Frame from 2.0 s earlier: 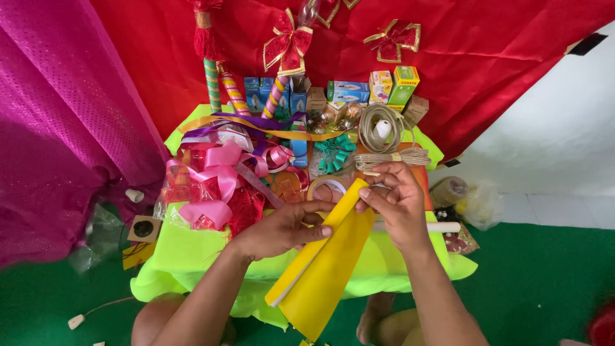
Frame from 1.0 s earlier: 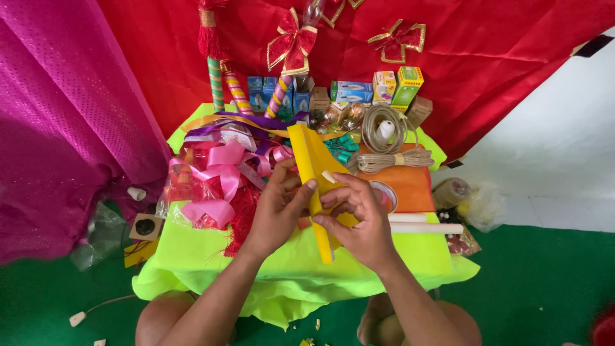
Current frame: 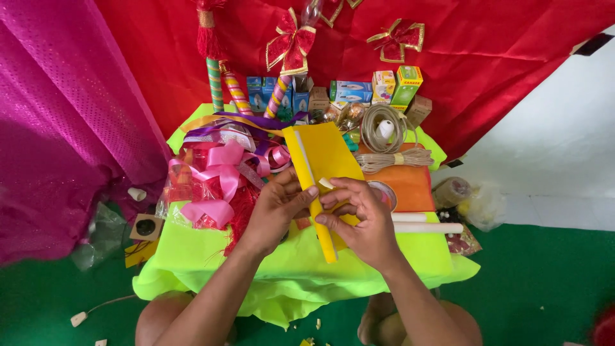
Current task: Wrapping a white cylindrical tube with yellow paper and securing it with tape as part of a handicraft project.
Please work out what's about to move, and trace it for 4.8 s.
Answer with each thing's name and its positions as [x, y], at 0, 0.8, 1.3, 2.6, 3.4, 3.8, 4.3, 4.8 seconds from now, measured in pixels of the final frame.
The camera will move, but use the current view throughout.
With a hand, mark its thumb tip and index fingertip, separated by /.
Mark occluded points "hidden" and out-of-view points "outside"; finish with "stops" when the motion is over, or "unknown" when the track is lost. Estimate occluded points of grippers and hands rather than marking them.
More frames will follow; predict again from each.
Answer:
white tube wrapped in yellow paper: [317, 190] [316, 191] [314, 189] [320, 198] [321, 219] stops
small piece of masking tape: [326, 184] [326, 183] [331, 196] [327, 208] [326, 221] [326, 222] hidden hidden
left hand: [317, 189]/[319, 175] [317, 188]/[318, 175] [314, 186]/[316, 171] [320, 198]/[321, 185] [321, 210]/[324, 198] stops
right hand: [317, 219]/[332, 178] [319, 218]/[331, 179] [339, 201]/[337, 192] [334, 209]/[334, 207] [327, 214]/[332, 218] stops

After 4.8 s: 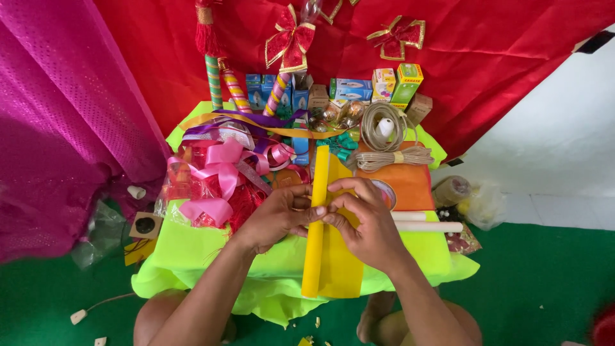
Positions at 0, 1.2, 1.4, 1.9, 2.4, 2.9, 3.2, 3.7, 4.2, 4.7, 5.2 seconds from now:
left hand: [322, 212]/[324, 201] [324, 217]/[326, 200] [324, 218]/[326, 199] [322, 229]/[330, 192] stops
right hand: [326, 213]/[334, 217] [324, 218]/[332, 218] [323, 218]/[330, 217] [327, 217]/[331, 217] [326, 218]/[330, 217] [326, 220]/[331, 220] [327, 218]/[330, 218] [329, 204]/[336, 203] stops

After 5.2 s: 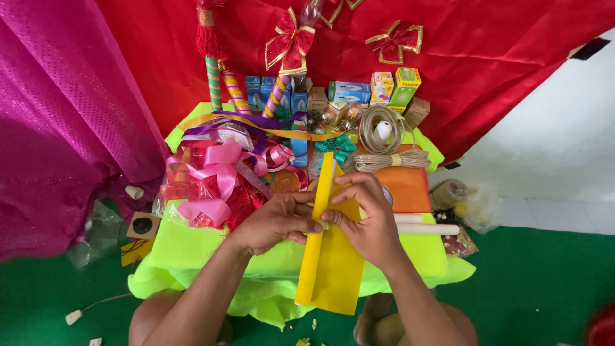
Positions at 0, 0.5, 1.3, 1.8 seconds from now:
white tube wrapped in yellow paper: [322, 230] [323, 227] [310, 193] [308, 191]
left hand: [318, 231]/[325, 198] [320, 234]/[328, 199] [311, 199]/[310, 163] [311, 200]/[306, 158]
right hand: [322, 209]/[336, 205] [323, 209]/[338, 198] [311, 238]/[305, 183] [314, 232]/[308, 180]

